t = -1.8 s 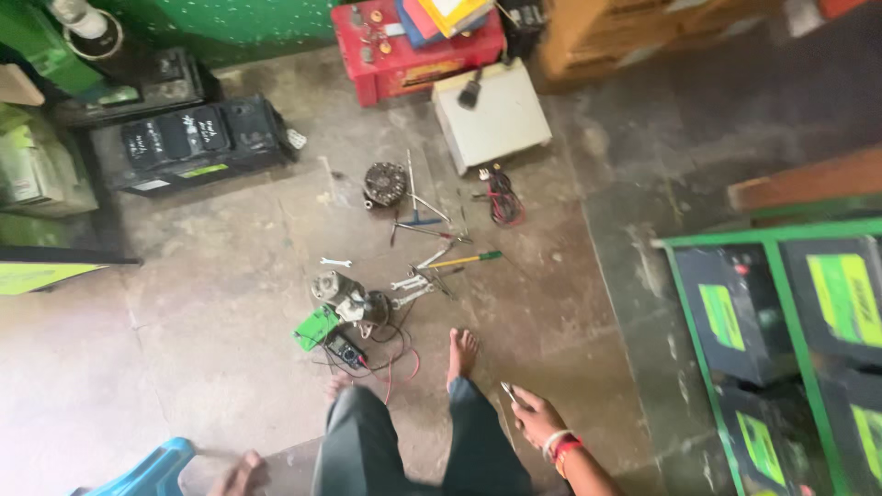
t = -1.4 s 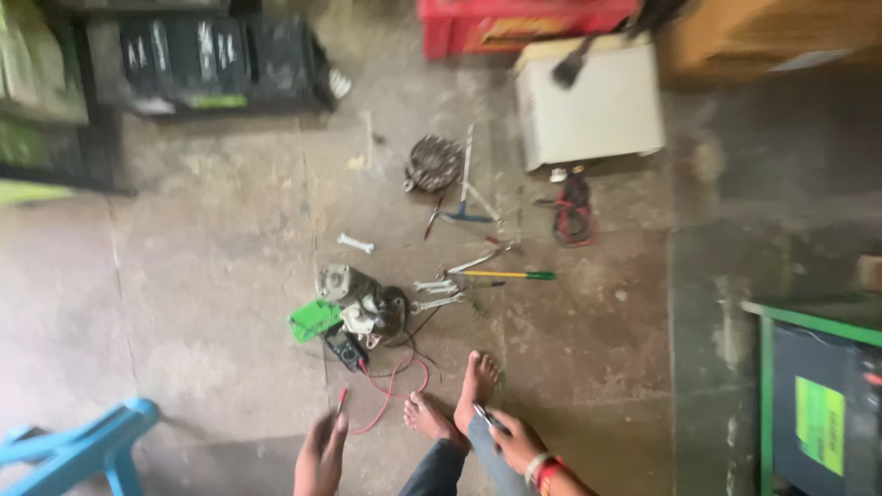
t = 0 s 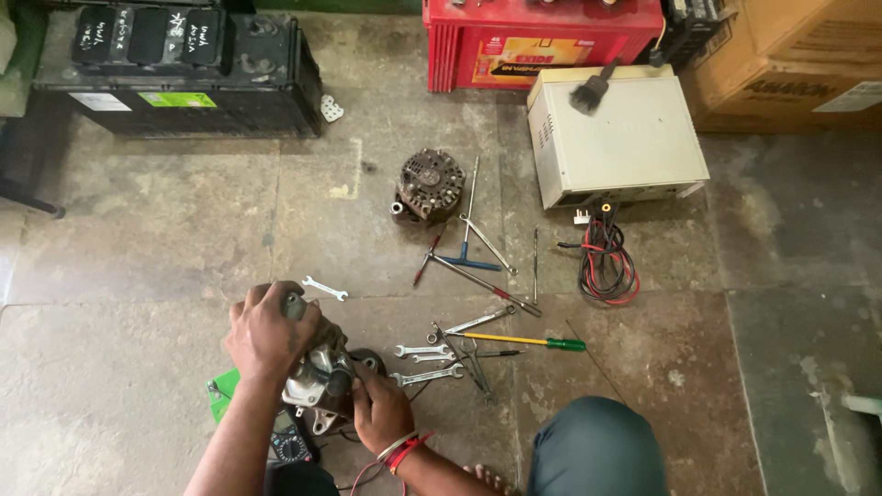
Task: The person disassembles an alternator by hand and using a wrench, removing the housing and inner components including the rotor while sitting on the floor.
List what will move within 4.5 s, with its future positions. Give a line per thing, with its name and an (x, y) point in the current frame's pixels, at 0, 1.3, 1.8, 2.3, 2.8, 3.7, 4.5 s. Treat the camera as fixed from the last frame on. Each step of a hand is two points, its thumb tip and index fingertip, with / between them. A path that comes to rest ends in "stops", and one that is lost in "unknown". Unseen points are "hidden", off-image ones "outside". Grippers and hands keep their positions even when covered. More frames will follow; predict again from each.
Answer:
steel wrench: (353, 368) (364, 294) (366, 360) (369, 361) (411, 324) hidden hidden
right hand: (356, 382)/(351, 362) (380, 311)/(382, 301) (378, 370)/(382, 386) (373, 370)/(377, 384) (419, 336)/(418, 333) (353, 348)/(352, 342) (358, 350)/(356, 345)

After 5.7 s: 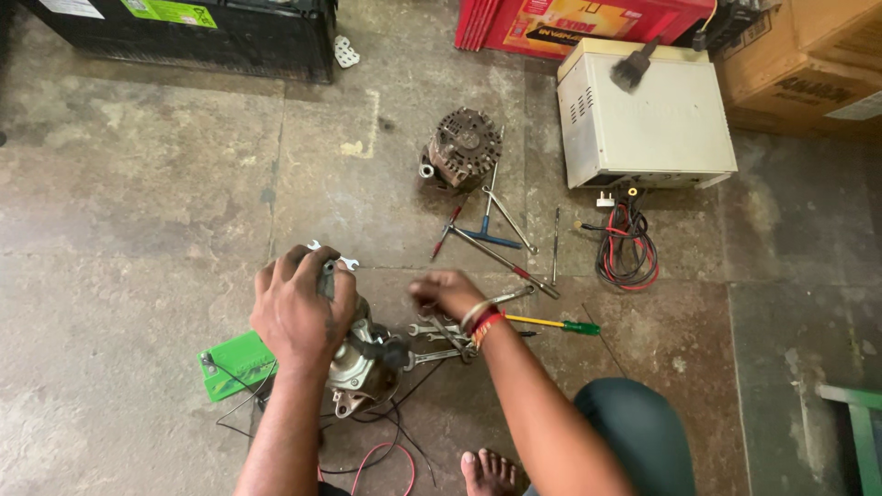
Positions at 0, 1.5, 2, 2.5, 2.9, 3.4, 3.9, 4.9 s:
starter motor drive housing with silver solenoid: (357, 366) (298, 391) (319, 380) (405, 388) (410, 456) (358, 377) (354, 374) (344, 374)
cylindrical motor housing with cable: (331, 287) (257, 326) (276, 316) (380, 318) (419, 381) (399, 306) (408, 324) (404, 340)
left hand: (341, 267)/(331, 253) (255, 312)/(225, 286) (291, 316)/(245, 275) (391, 311)/(378, 267) (434, 383)/(453, 344) (412, 476)/(279, 451) (391, 374)/(319, 372) (389, 380)/(330, 364)
right hand: (418, 297)/(415, 295) (677, 419)/(724, 457) (676, 413)/(708, 431) (666, 359)/(690, 361) (648, 340)/(645, 293) (417, 370)/(384, 294) (412, 381)/(393, 302) (409, 396)/(389, 314)

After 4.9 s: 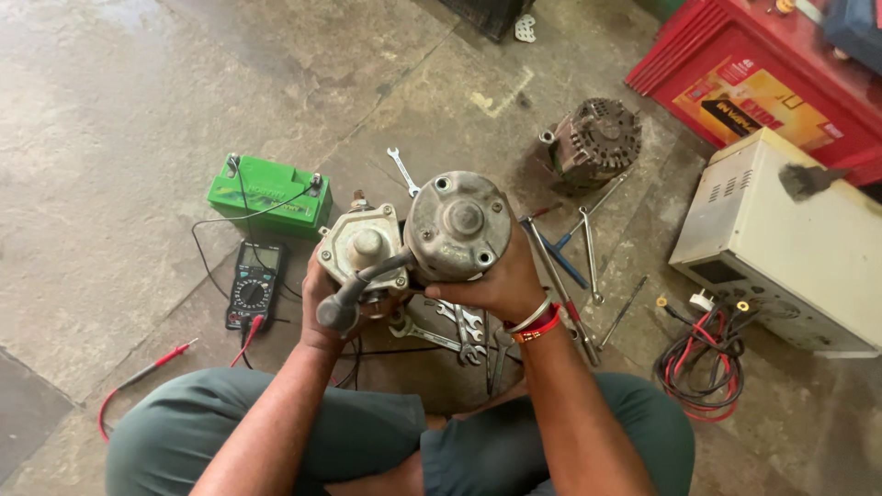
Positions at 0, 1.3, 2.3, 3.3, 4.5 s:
starter motor drive housing with silver solenoid: (364, 254) (374, 252) (342, 275) (339, 264) (342, 263)
cylindrical motor housing with cable: (459, 226) (580, 212) (649, 223) (651, 227) (641, 234)
rotor with copper windings: hidden (445, 233) (424, 259) (421, 251) (421, 249)
left hand: (401, 293)/(358, 234) (394, 291)/(345, 233) (387, 305)/(361, 250) (391, 307)/(363, 243) (378, 304)/(356, 273)
right hand: (425, 290)/(459, 191) (582, 236)/(627, 146) (681, 224)/(595, 218) (690, 223)/(592, 216) (679, 224)/(585, 219)

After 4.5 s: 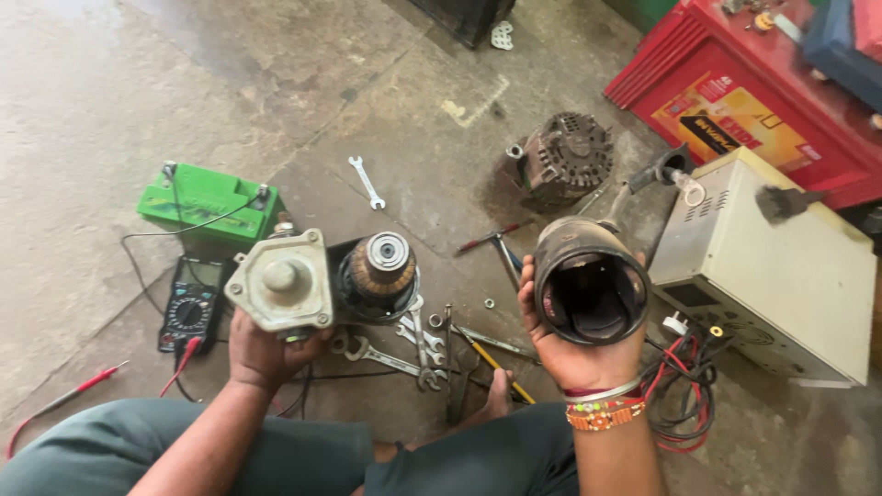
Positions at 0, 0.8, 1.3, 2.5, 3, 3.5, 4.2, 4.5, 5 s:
starter motor drive housing with silver solenoid: (294, 282) (315, 277) (321, 281) (332, 290) (317, 295) (319, 291) (315, 287) (320, 291) (325, 292)
cylindrical motor housing with cable: (588, 281) (517, 282) (477, 236) (431, 233) stops
rotor with copper windings: (380, 269) (400, 262) (399, 264) (407, 273) (380, 285) (384, 284) (390, 280) (421, 265) (491, 232)
left hand: (331, 327)/(308, 293) (336, 326)/(289, 272) (340, 328)/(294, 271) (337, 335)/(288, 275) (334, 340)/(269, 272) (332, 337)/(275, 275) (339, 336)/(291, 285) stops
right hand: (642, 257)/(547, 246) (568, 250)/(544, 241) (452, 238)/(519, 200) (457, 256)/(460, 208) (369, 325)/(408, 216) (402, 317)/(425, 228) (375, 329)/(383, 252) (399, 319)/(426, 242) (505, 251)/(496, 210)

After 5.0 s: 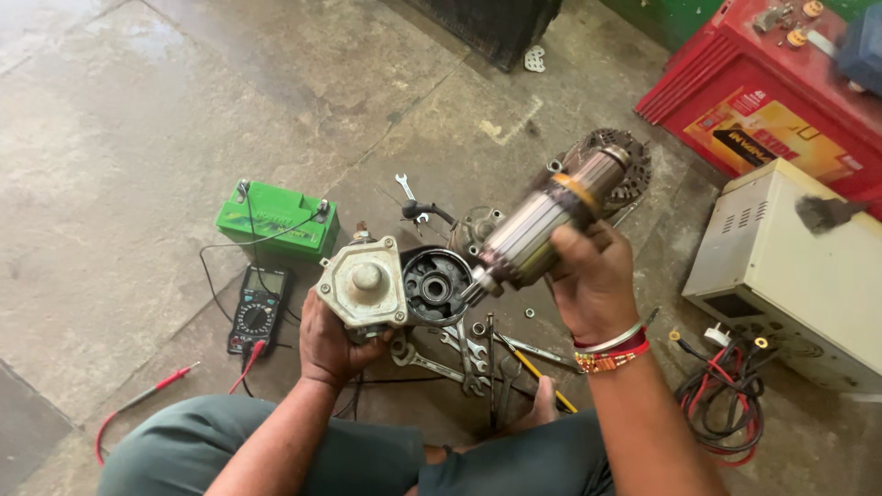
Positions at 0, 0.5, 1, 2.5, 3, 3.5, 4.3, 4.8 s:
starter motor drive housing with silver solenoid: (383, 284) (388, 285) (381, 292) (398, 287) (404, 281) (392, 279) (385, 281) (383, 279)
rotor with copper windings: (551, 220) (571, 219) (559, 222) (476, 280) (463, 270) (467, 258) (455, 266) (452, 268)
right hand: (568, 235)/(554, 202) (601, 213)/(574, 194) (561, 228)/(563, 211) (467, 317)/(473, 247) (460, 315)/(466, 236) (481, 300)/(507, 216) (433, 315)/(444, 237) (428, 325)/(448, 223)

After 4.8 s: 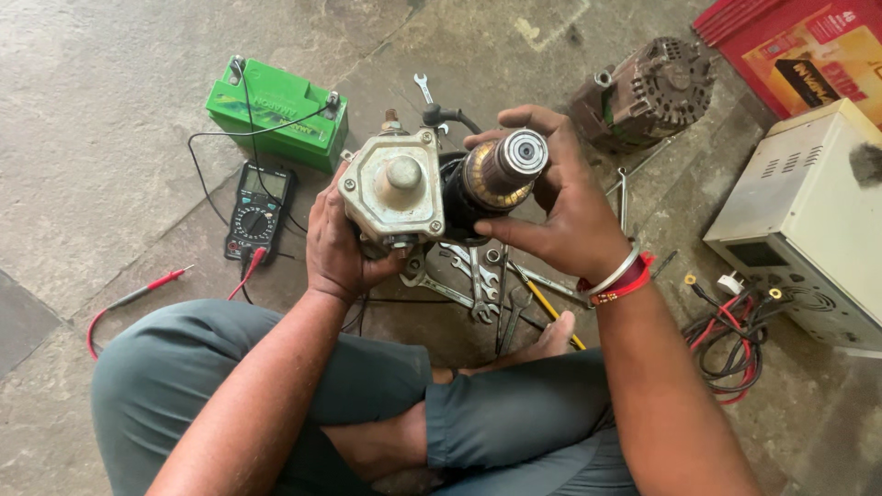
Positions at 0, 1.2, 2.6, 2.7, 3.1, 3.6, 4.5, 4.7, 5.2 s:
starter motor drive housing with silver solenoid: (400, 186) (378, 180) (367, 177) (367, 180) (363, 181) (373, 182) (355, 180) (360, 179) (345, 182)
rotor with copper windings: (499, 171) (495, 169) (531, 163) (528, 163) (460, 171) (510, 163) (588, 137) (730, 116) (656, 153)
left hand: (410, 240)/(354, 168) (408, 241)/(363, 180) (405, 239)/(370, 193) (406, 239)/(368, 191) (403, 240)/(367, 191) (407, 242)/(365, 187) (405, 242)/(381, 206) (405, 241)/(378, 205) (386, 251)/(352, 199)
right hand: (465, 236)/(499, 114) (491, 223)/(544, 93) (547, 177)/(552, 122) (545, 164)/(545, 119) (587, 140)/(558, 87) (505, 194)/(556, 83) (563, 155)/(605, 98) (782, 134)/(789, 89) (642, 139)/(677, 132)

